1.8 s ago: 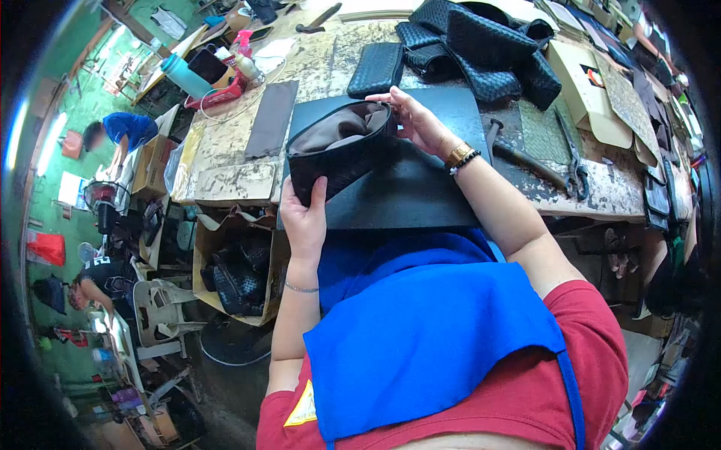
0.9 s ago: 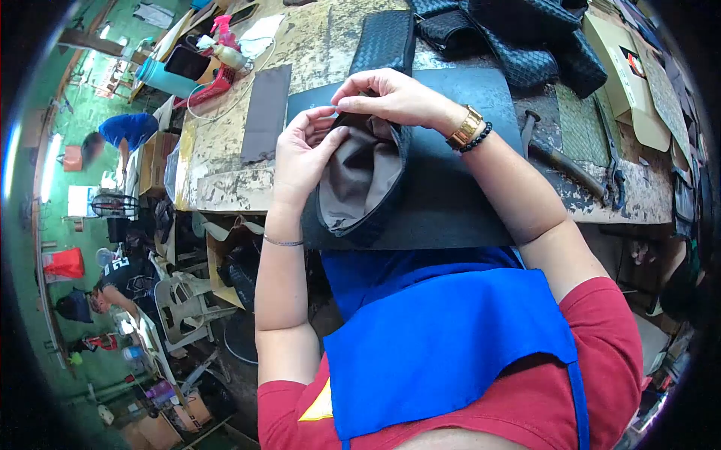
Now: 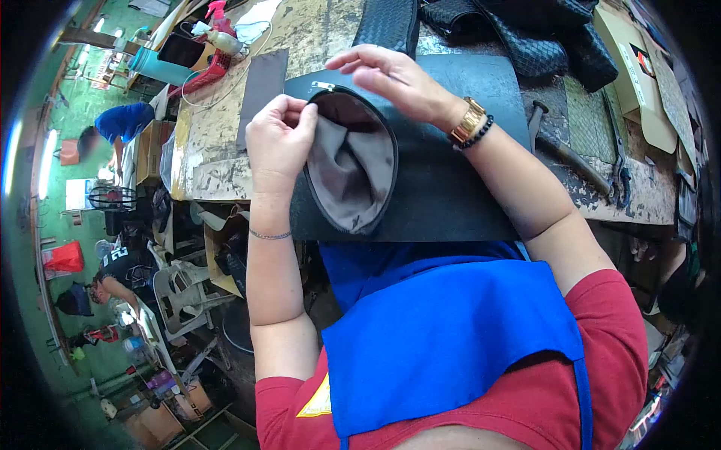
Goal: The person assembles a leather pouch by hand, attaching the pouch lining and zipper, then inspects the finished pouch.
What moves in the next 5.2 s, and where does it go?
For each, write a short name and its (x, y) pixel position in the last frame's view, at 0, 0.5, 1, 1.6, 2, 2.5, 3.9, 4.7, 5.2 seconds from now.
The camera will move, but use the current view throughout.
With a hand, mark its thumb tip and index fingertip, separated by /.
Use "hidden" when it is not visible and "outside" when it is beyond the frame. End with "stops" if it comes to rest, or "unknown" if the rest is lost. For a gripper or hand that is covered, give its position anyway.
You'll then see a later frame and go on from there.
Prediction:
black woven leather pouch: (350, 161) (306, 144) (306, 145) (298, 116) (311, 95) (313, 105) (304, 154) (344, 150) (345, 145)
hammer: (569, 157) (569, 157) (569, 157) (569, 157) (569, 157) (569, 157) hidden (562, 147) (551, 198)
left hand: (311, 106)/(306, 111) (285, 115)/(274, 96) (286, 117)/(285, 97) (257, 98)/(257, 59) (265, 111)/(264, 86) (277, 151)/(282, 122) (254, 187)/(250, 185) (312, 186)/(302, 183) (331, 190)/(329, 192)
right hand: (347, 79)/(330, 71) (331, 211)/(337, 204) (333, 209)/(338, 200) (324, 176)/(340, 148) (354, 126)/(354, 96) (340, 145)/(343, 136) (378, 162)/(388, 147) (570, 158)/(579, 138) (570, 171)/(576, 173)

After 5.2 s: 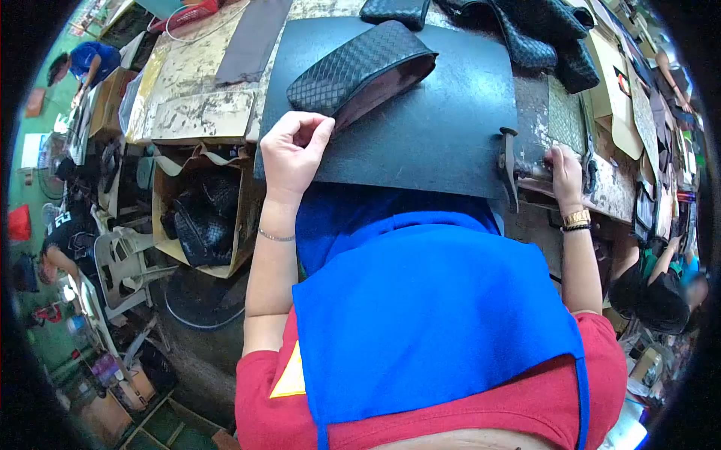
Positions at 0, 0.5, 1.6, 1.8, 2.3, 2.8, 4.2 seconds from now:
black woven leather pouch: (360, 73) (360, 72) (359, 74) (376, 69) (369, 28) (398, 8) hidden
black woven leather pouch: (395, 10) (395, 10) (395, 10) (395, 10) (395, 10) (395, 10) (355, 105)
hammer: (530, 171) (473, 127) (534, 96) (551, 113) (569, 118) stops
left hand: (329, 121)/(325, 124) (338, 120)/(335, 120) (299, 134)/(309, 87) (327, 121)/(344, 80) (342, 89)/(337, 47) (358, 68)/(364, 30) (337, 36)/(335, 16)
right hand: (549, 149)/(552, 154) (482, 163)/(486, 140) (540, 128)/(544, 115) (540, 118)/(552, 102) (366, 89)/(364, 66) (375, 64)/(368, 61) (357, 35)/(359, 7)

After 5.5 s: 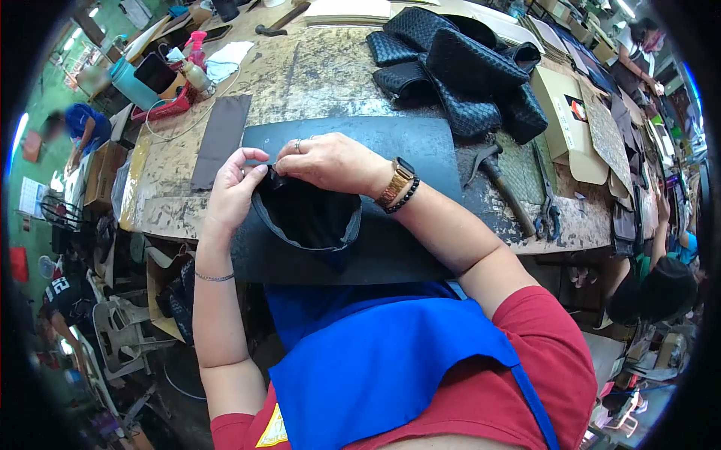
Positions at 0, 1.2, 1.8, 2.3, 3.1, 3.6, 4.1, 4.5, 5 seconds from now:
brown fabric lining: (222, 139) (222, 139) (222, 139) (222, 139) (222, 139) (222, 139) (217, 149) (189, 172) (187, 189)
black woven leather pouch: (473, 63) (359, 16) (329, 73) (329, 73) (329, 73) (329, 73) hidden hidden hidden
pair of black woven pouches: (523, 114) (523, 114) (470, 98) (386, 12) (264, 102) stops
black woven leather pouch: hidden (473, 33) (473, 33) (473, 33) (480, 38) outside (344, 57) stops
left hand: (267, 165)/(269, 157) (243, 188)/(232, 175) (267, 190)/(254, 168) (268, 192)/(253, 170) (277, 191)/(256, 170) (269, 192)/(256, 168) (199, 170)/(185, 171) (178, 204)/(168, 201) (195, 219)/(176, 211)
right hand: (296, 174)/(286, 171) (368, 45)/(366, 20) (474, 108)/(493, 110) (411, 13)/(418, 16) (490, 62)/(485, 52) (438, 2)/outside (367, 105)/(361, 82) (498, 152)/(506, 131) (581, 196)/(600, 207)

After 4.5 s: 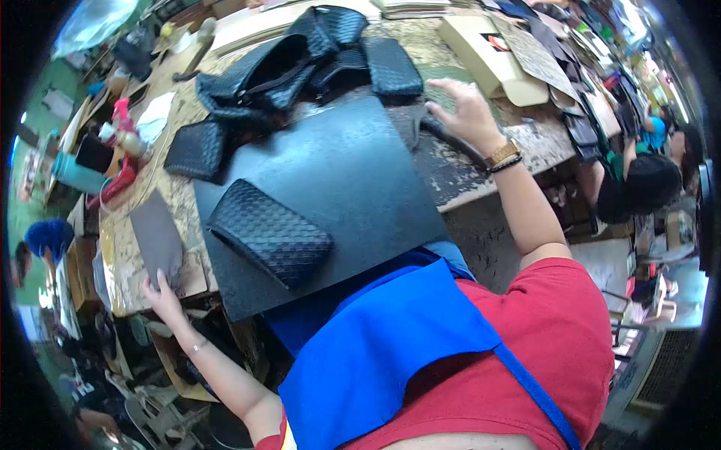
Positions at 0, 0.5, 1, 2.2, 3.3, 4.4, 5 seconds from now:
brown fabric lining: (157, 236) (158, 255) (157, 234) (196, 238) (209, 245) (205, 216) (190, 207)
left hand: (157, 270)/(147, 272) (177, 277)/(157, 276) (171, 233)/(169, 239) (181, 218)/(174, 218) (181, 244)/(182, 245) (173, 244)/(172, 247) (147, 217)/(146, 214)
right hand: (431, 107)/(431, 85) (530, 120)/(552, 123) (406, 119)/(399, 100) (189, 228)/(195, 218) (205, 218)/(190, 195) (215, 171)/(220, 164) (207, 166)/(203, 153)

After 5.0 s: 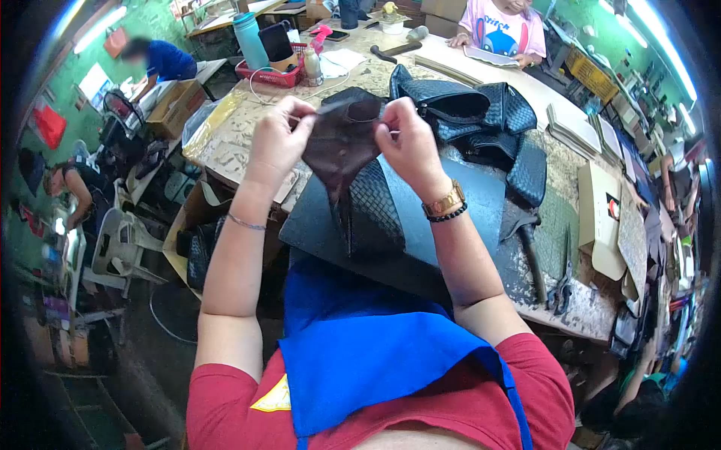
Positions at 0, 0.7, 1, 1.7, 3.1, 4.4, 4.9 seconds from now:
brown fabric lining: (341, 141) (341, 136) (347, 149) (442, 111) (362, 186) (371, 211) (368, 201)
left hand: (310, 117)/(310, 115) (294, 123)/(299, 100) (317, 127)/(328, 93) (343, 164)/(346, 152) (364, 192)/(346, 187) (360, 190)/(347, 175) (347, 174)/(343, 175)
right hand: (380, 128)/(386, 118) (392, 136)/(362, 129) (378, 144)/(356, 127) (464, 91)/(460, 78) (368, 201)/(384, 214) (364, 182)/(367, 177) (368, 168)/(370, 164)

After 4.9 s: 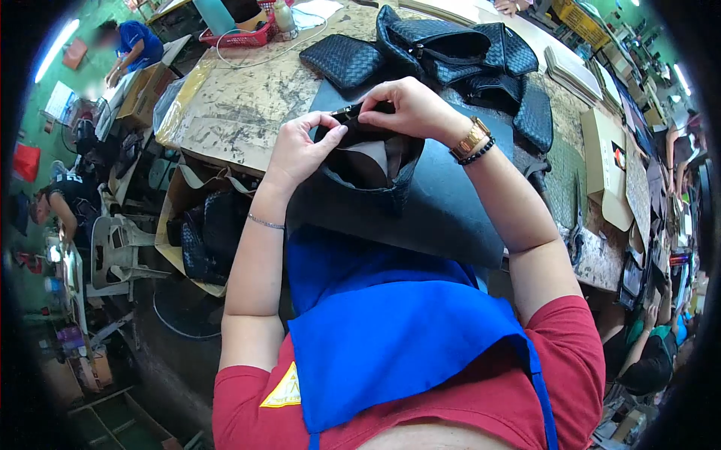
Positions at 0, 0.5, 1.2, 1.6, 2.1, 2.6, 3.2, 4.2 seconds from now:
black woven leather pouch: (370, 163) (376, 164) (377, 164) (377, 163) (388, 171) (376, 114) (381, 155) (382, 156)
brown fabric lining: (370, 157) (376, 158) (376, 157) (376, 157) (383, 167) (383, 113) (373, 144) (371, 138)
left hand: (342, 129)/(337, 131) (350, 132)/(345, 130) (348, 122)/(340, 127) (348, 121)/(339, 125) (359, 123)/(343, 130) (329, 99)/(314, 78) (341, 114)/(342, 84) (340, 129)/(352, 118)
right hand: (366, 120)/(367, 115) (375, 125)/(378, 123) (369, 115)/(377, 115) (370, 116)/(378, 111) (377, 125)/(368, 105) (420, 92)/(421, 73) (372, 113)/(390, 101) (381, 121)/(376, 101)

